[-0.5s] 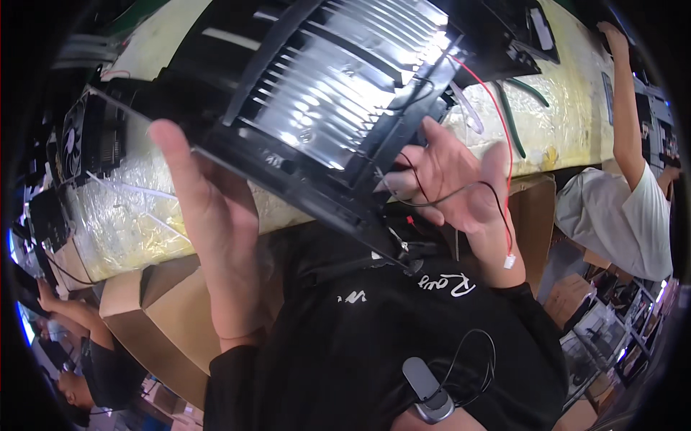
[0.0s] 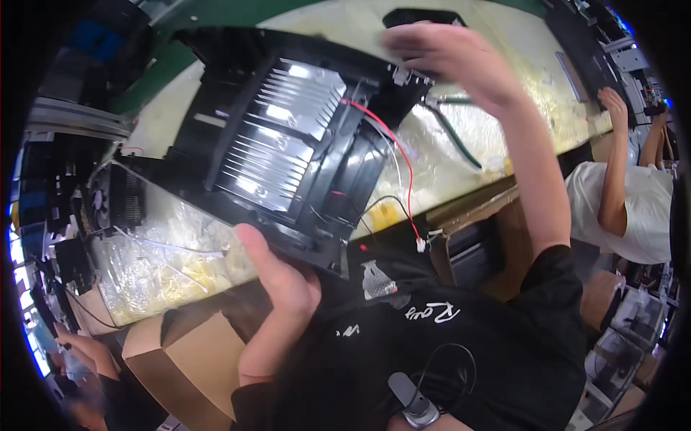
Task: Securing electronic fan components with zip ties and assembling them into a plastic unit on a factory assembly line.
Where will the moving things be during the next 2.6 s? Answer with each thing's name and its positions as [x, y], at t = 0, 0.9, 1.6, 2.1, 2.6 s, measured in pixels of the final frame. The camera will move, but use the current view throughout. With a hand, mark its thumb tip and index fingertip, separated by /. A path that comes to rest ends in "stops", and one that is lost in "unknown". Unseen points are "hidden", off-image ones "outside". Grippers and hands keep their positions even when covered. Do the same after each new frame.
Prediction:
black plastic housing with silver heatsink: [286, 145] outside outside outside outside
black fan assembly with red wires: hidden [128, 53] [151, 45] [142, 23] [93, 212]
left hand: [229, 229]/[261, 193] outside [140, 43]/[149, 59] [148, 27]/[144, 43] [209, 202]/[142, 142]
right hand: [427, 32]/[396, 35] outside outside outside [217, 65]/[213, 0]

